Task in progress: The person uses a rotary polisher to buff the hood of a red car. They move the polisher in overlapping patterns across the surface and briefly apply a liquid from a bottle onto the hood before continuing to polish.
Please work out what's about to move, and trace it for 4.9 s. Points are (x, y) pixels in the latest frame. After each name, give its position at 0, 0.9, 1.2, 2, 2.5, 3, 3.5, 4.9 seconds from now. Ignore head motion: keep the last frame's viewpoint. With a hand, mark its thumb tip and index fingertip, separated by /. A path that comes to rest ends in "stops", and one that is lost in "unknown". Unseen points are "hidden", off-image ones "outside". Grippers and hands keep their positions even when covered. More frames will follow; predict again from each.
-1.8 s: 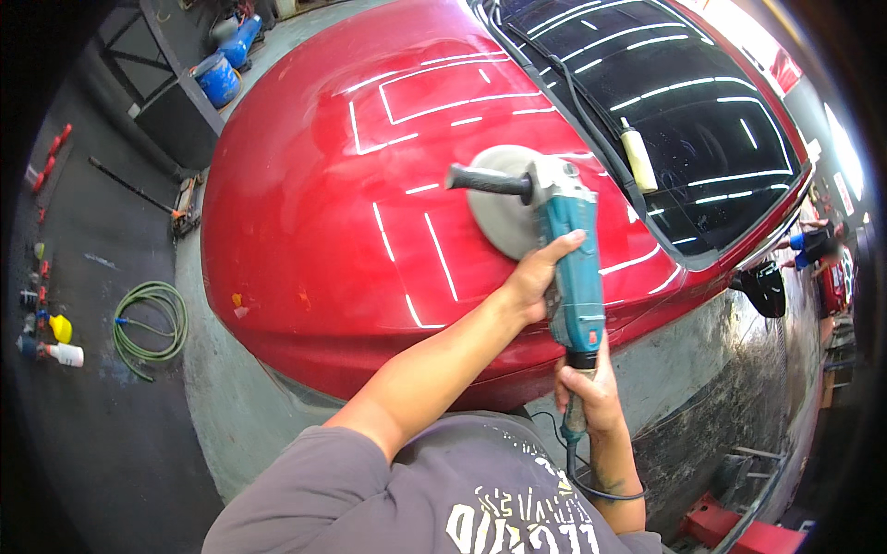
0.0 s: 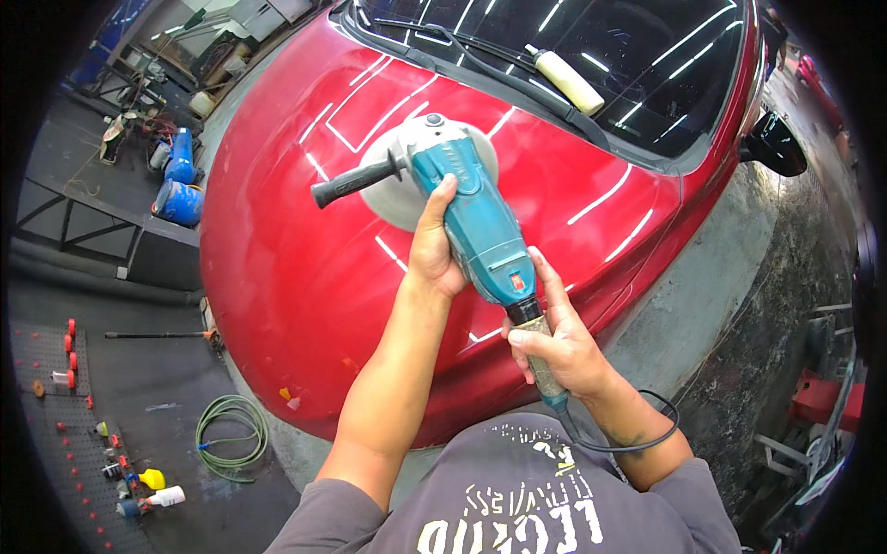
teal rotary polisher: (464, 205) (386, 317) (556, 216) (468, 312) (611, 273) (365, 374) (498, 209) (436, 104)
left hand: (442, 174)/(489, 183) (348, 308)/(407, 279) (525, 193)/(578, 204) (435, 305)/(488, 284) (598, 258)/(627, 268) (331, 367)/(376, 337) (463, 193)/(516, 191) (413, 88)/(460, 88)
right hand: (511, 336)/(535, 250) (468, 421)/(461, 332) (594, 362)/(616, 273) (541, 440)/(541, 347) (619, 427)/(654, 336) (465, 456)/(435, 371) (560, 348)/(566, 249) (482, 191)/(504, 129)

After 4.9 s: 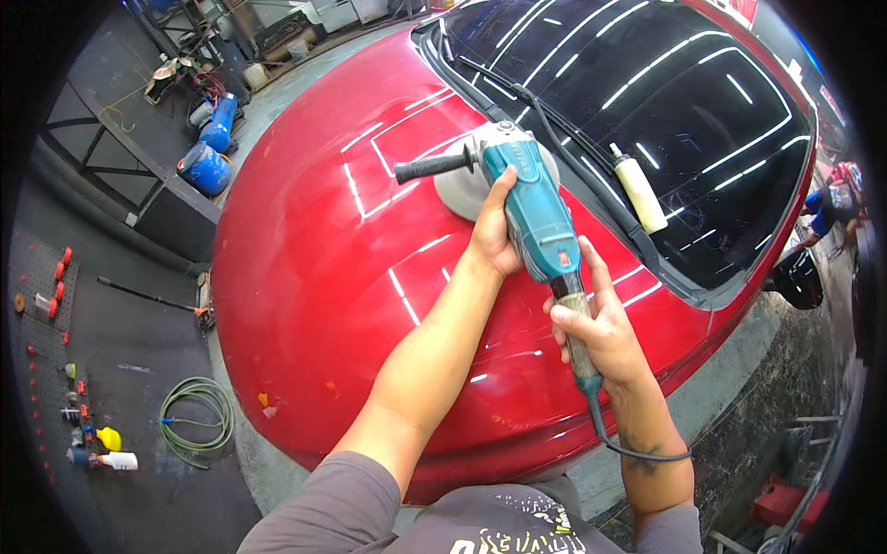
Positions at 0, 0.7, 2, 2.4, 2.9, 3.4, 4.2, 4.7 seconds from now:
teal rotary polisher: (524, 197) (394, 321) (327, 338) (394, 257) (371, 286) (304, 356) (476, 251) (315, 355)
left hand: (503, 167)/(545, 178) (361, 300)/(421, 294) (300, 327)/(349, 308) (369, 235)/(419, 229) (346, 266)/(395, 261) (277, 358)/(319, 329) (478, 255)/(517, 246) (310, 354)/(344, 324)
right hand: (551, 315)/(581, 245) (452, 445)/(469, 355) (386, 438)/(392, 356) (430, 369)/(459, 290) (416, 398)/(439, 316) (365, 448)/(354, 378) (538, 384)/(552, 321) (411, 426)/(369, 381)

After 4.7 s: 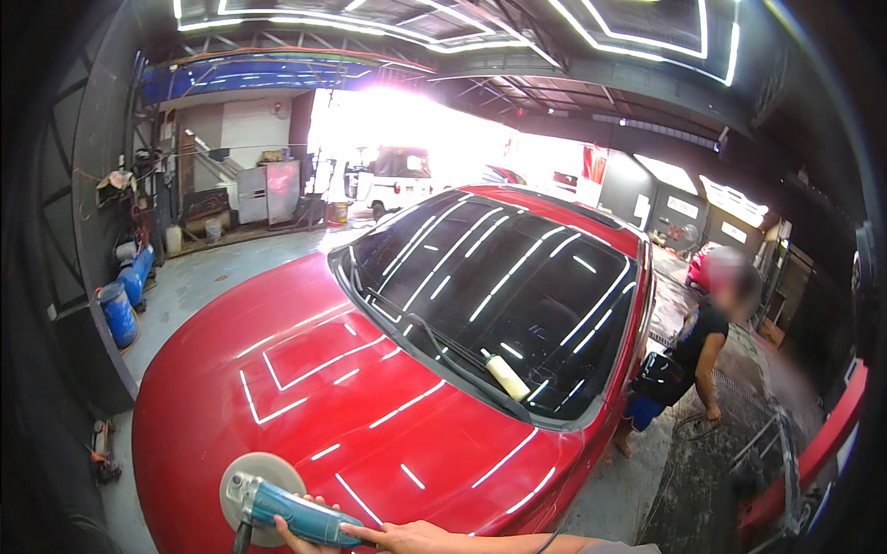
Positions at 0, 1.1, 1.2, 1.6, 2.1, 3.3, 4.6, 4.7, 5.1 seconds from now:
teal rotary polisher: (287, 511) (416, 378) (405, 358) (391, 331) (479, 412) (308, 437) (295, 467) (291, 474) (434, 415)
left hand: (272, 515)/(299, 493) (421, 369)/(435, 370) (406, 346)/(419, 346) (395, 314)/(411, 318) (486, 402)/(492, 402) (284, 442)/(315, 425) (272, 465)/(306, 452) (270, 473)/(304, 457) (434, 409)/(452, 411)
right hand: (387, 552)/(349, 519) (480, 423)/(476, 378) (462, 397)/(457, 354) (444, 363)/(442, 327) (542, 463)/(541, 415) (395, 491)/(356, 447) (380, 536)/(347, 481) (384, 542)/(347, 488) (485, 501)/(493, 442)

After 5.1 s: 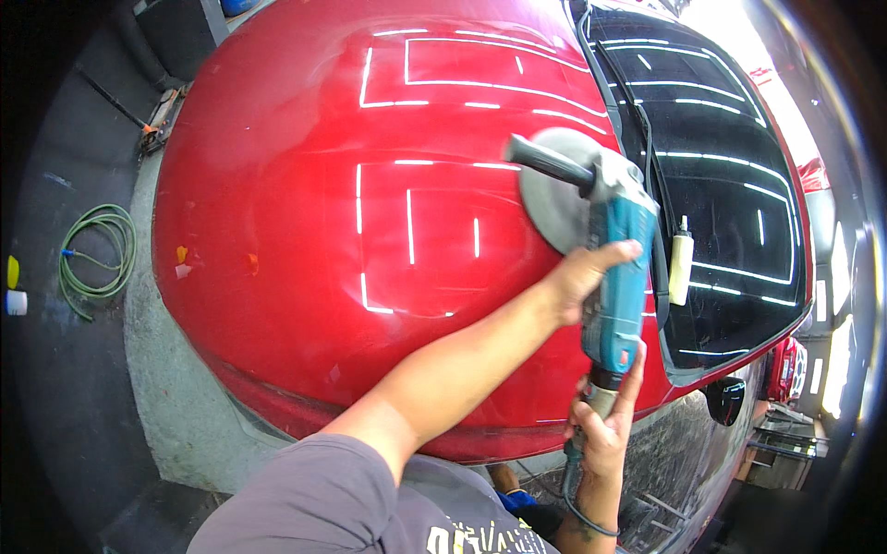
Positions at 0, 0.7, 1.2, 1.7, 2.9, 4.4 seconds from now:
teal rotary polisher: (617, 247) (323, 303) (628, 343) (392, 346) (430, 368) (540, 59)
left hand: (630, 245)/(632, 259) (290, 313)/(364, 271) (651, 356)/(650, 356) (389, 366)/(436, 337) (426, 402)/(462, 366) unknown
right hand: (576, 407)/(640, 343) (407, 451)/(418, 369) (578, 458)/(637, 427) (444, 470)/(485, 421) (484, 481)/(525, 443) (588, 147)/(612, 96)

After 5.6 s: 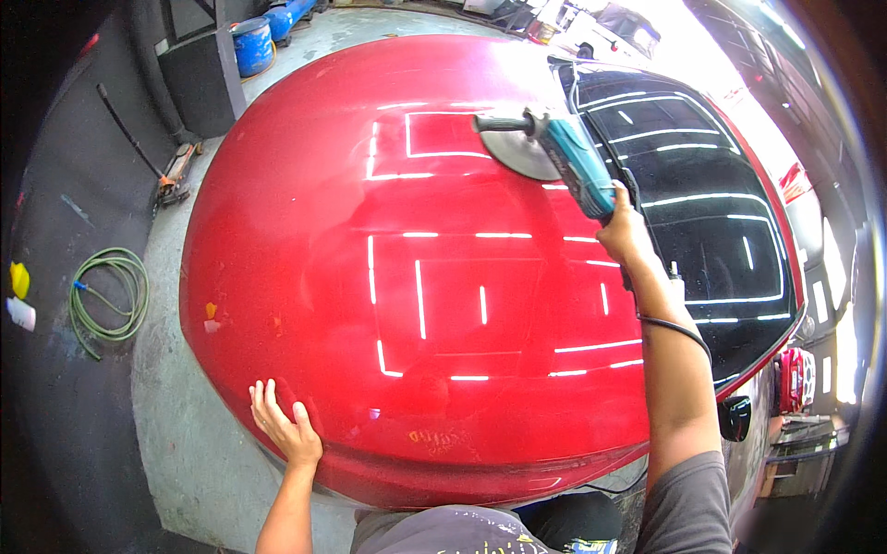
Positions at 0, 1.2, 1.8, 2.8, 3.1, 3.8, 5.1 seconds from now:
teal rotary polisher: (568, 155) (455, 146) (585, 197) (516, 195) (608, 224) (456, 229) (431, 246)
right hand: (607, 229)/(616, 182) (528, 219)/(524, 167) (627, 278)/(636, 232) (575, 282)/(580, 223) (645, 307)/(656, 261) (540, 329)/(545, 259) (524, 347)/(525, 276)

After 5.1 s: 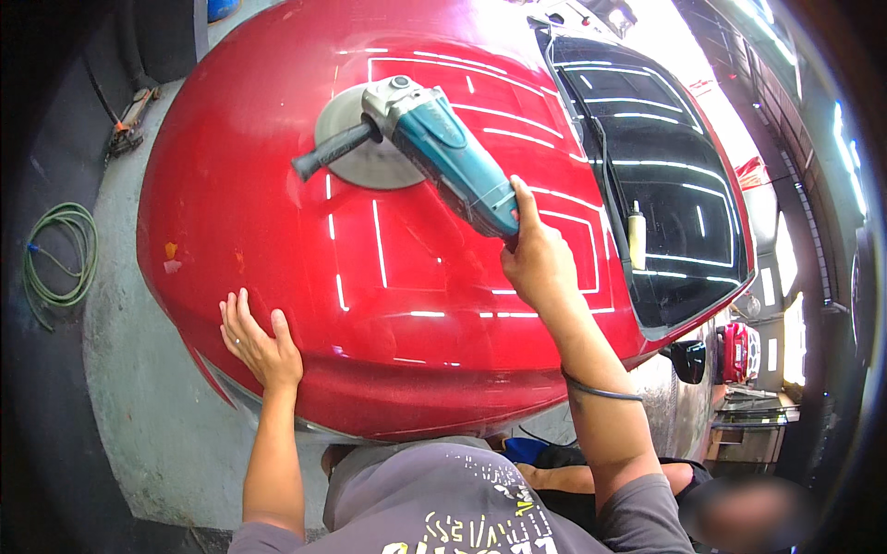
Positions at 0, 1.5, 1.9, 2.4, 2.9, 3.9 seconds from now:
teal rotary polisher: (432, 147) (497, 81) (520, 118) (539, 245) (497, 106) (521, 162)
right hand: (517, 249)/(522, 180) (551, 152)/(556, 108) (575, 205)/(581, 151) (578, 340)/(598, 283) (552, 185)/(557, 129) (574, 255)/(584, 198)

